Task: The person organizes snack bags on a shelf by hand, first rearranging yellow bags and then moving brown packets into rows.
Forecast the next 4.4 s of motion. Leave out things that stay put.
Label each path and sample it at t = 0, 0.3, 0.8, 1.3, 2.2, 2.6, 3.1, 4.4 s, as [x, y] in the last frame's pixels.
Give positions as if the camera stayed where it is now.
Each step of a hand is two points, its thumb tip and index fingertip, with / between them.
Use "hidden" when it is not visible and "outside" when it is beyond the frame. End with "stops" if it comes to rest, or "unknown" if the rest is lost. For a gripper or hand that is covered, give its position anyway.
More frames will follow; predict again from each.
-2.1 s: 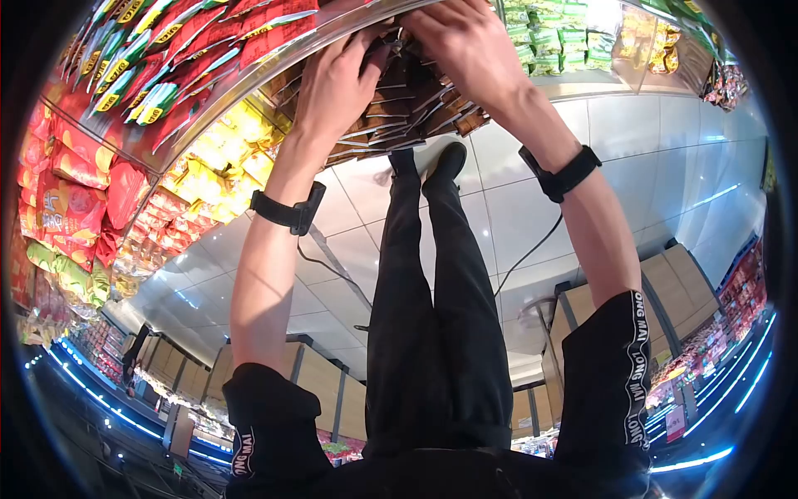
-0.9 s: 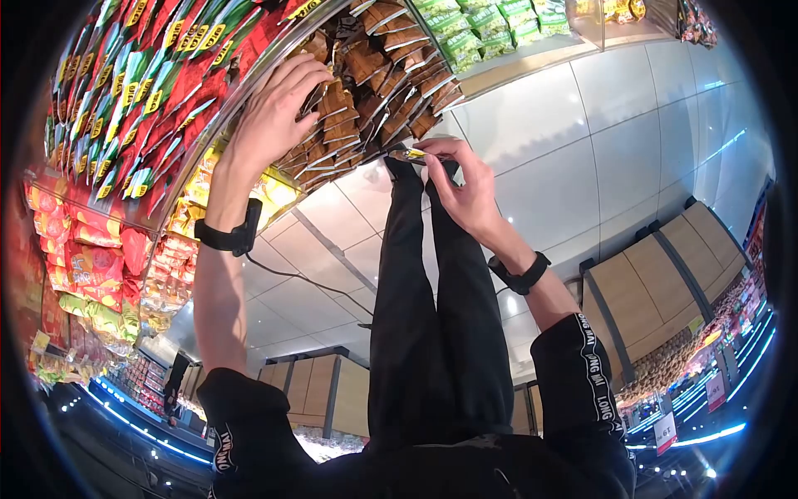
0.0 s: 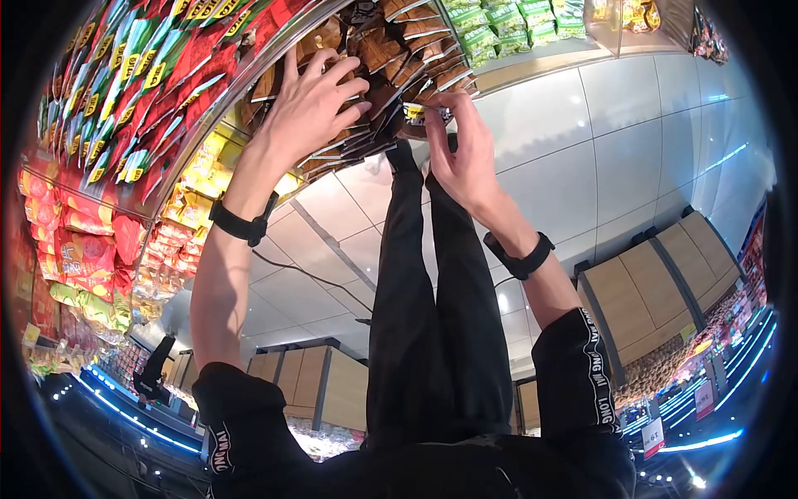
brown snack packet with yellow label: [423, 114] [419, 121] [425, 142] [428, 147] [440, 146] [440, 157] [399, 132] [397, 161]
left hand: [359, 102]/[358, 84] [356, 97]/[351, 79] [342, 69]/[332, 48] [324, 39]/[323, 15] [332, 52]/[324, 24] [383, 125]/[386, 82] [362, 138]/[396, 89] [381, 126]/[383, 110]
right hand: [429, 116]/[433, 106] [426, 126]/[429, 115] [432, 145]/[433, 132] [433, 150]/[435, 137] [441, 150]/[444, 139] [439, 145]/[438, 141] [383, 128]/[397, 131] [399, 131]/[405, 142]

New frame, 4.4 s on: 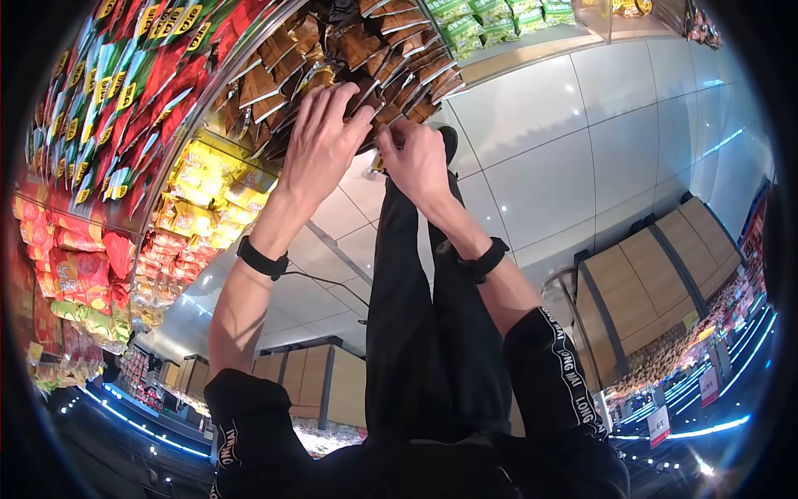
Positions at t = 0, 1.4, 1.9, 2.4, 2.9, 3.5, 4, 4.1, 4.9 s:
brown snack packet with yellow label: [382, 160] [377, 156] [399, 168] [384, 168] [387, 157] [403, 138] [386, 133] [386, 134] [384, 140]
left hand: [363, 125]/[363, 109] [366, 135]/[365, 127] [363, 124]/[365, 111] [356, 120]/[366, 103] [362, 111]/[362, 94] [358, 105]/[356, 106] [355, 121]/[359, 110] [340, 117]/[346, 101] [347, 121]/[339, 99]
right hand: [382, 129]/[389, 139] [377, 130]/[381, 139] [397, 134]/[396, 147] [386, 134]/[387, 154] [388, 127]/[391, 128] [401, 108]/[402, 109] [374, 98]/[384, 110] [364, 95]/[383, 113] [368, 105]/[387, 118]

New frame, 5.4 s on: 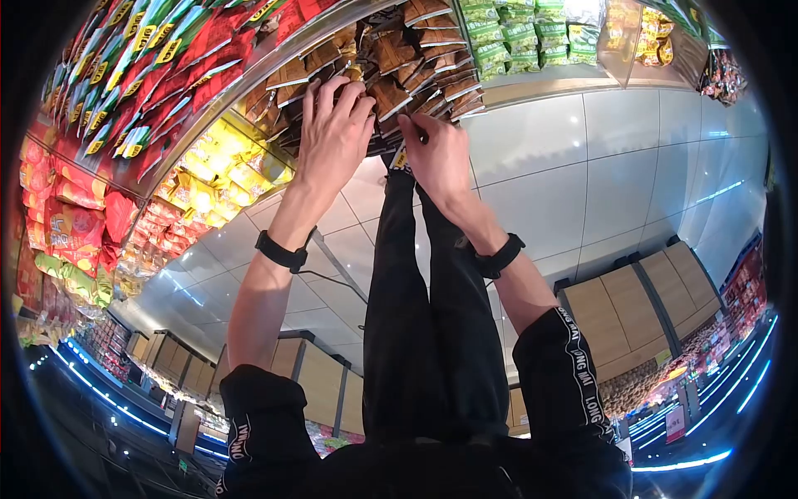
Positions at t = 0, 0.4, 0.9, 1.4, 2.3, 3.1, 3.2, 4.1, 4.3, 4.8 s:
brown snack packet with yellow label: [401, 156] [396, 148] [416, 150] [393, 82] [371, 81] hidden hidden hidden hidden hidden
left hand: [369, 119]/[368, 100] [371, 118]/[375, 89] [372, 121]/[384, 101] [358, 123]/[358, 96] [349, 112]/[355, 88] [343, 99]/[346, 84] [337, 106]/[344, 85] [353, 107]/[354, 90] [370, 105]/[370, 92] [389, 99]/[382, 93]
right hand: [402, 118]/[409, 130] [399, 113]/[406, 124] [409, 128]/[421, 116] [399, 79]/[408, 77] [394, 122]/[378, 94] [400, 123]/[384, 104] [395, 124]/[383, 108] [380, 108]/[374, 90] [403, 82]/[388, 49] [409, 59]/[376, 34]

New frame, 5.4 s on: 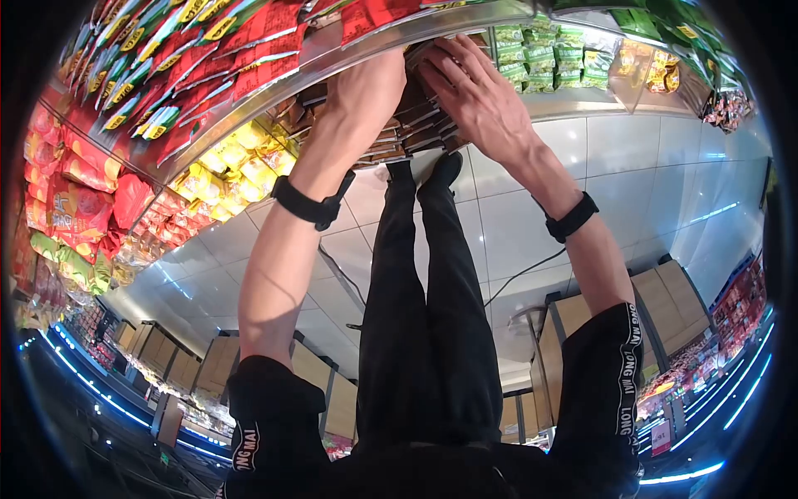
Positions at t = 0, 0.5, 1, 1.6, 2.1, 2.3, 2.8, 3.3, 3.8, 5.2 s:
left hand: [396, 51]/[394, 40] [397, 40]/[393, 33] [400, 33]/[394, 30] [376, 43]/[368, 39] [379, 51]/[379, 44] [385, 47]/[387, 38] [371, 38]/[370, 30] [358, 43]/[358, 34] [317, 56]/[308, 46] [301, 77]/[300, 69]
right hand: [446, 96]/[429, 66] [446, 94]/[426, 68] [449, 96]/[429, 66] [437, 92]/[424, 73] [445, 93]/[420, 59] [443, 90]/[427, 65] [412, 87]/[412, 78] [407, 78]/[406, 56] [391, 89]/[384, 79] [387, 65]/[394, 62]

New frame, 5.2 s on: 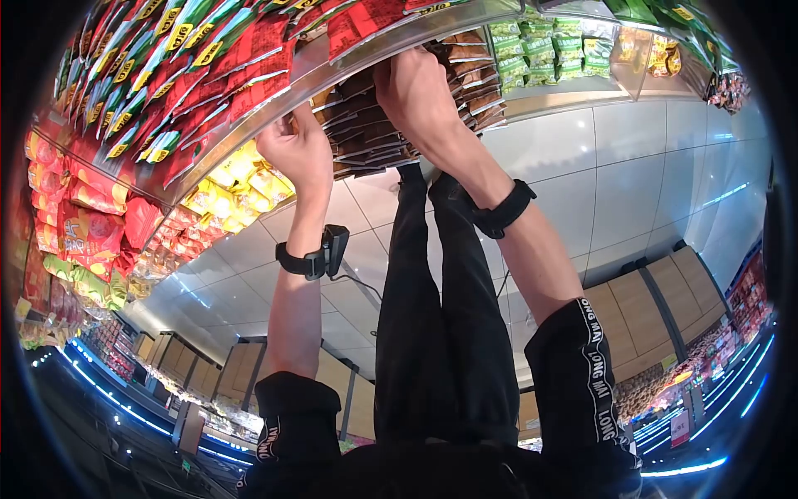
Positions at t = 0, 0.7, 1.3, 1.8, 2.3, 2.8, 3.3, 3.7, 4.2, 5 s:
left hand: [297, 90]/[296, 82] [295, 94]/[288, 81] [292, 96]/[288, 84] [324, 90]/[338, 80] [388, 59]/[404, 47] [395, 69]/[414, 53] [374, 84]/[383, 48] [389, 96]/[388, 69] [378, 103]/[372, 90] [378, 108]/[379, 91]
right hand: [383, 70]/[390, 67] [366, 95]/[383, 72] [373, 89]/[372, 83] [400, 84]/[395, 70] [410, 106]/[409, 80] [422, 104]/[416, 62] [407, 83]/[414, 52] [411, 76]/[405, 47] [405, 83]/[396, 59] [402, 84]/[395, 64]

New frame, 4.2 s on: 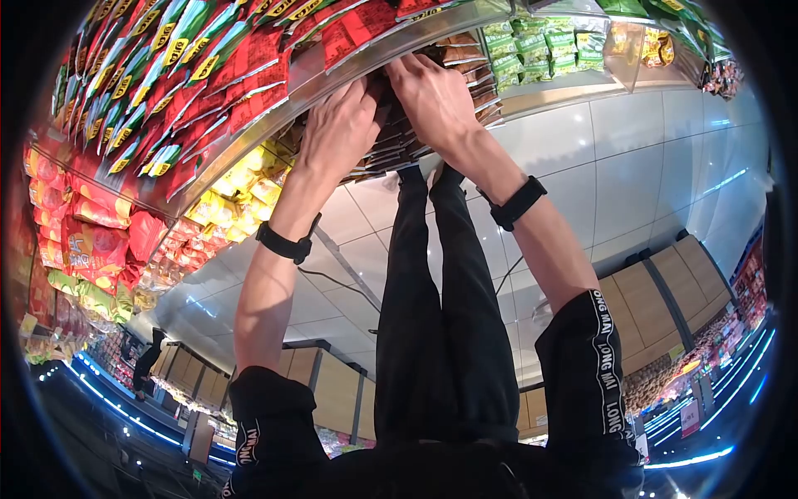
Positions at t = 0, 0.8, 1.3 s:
left hand: [375, 107]/[369, 95] [376, 113]/[376, 95] [404, 172]/[403, 155]
right hand: [401, 86]/[391, 63] [398, 88]/[391, 68] [404, 120]/[386, 80]

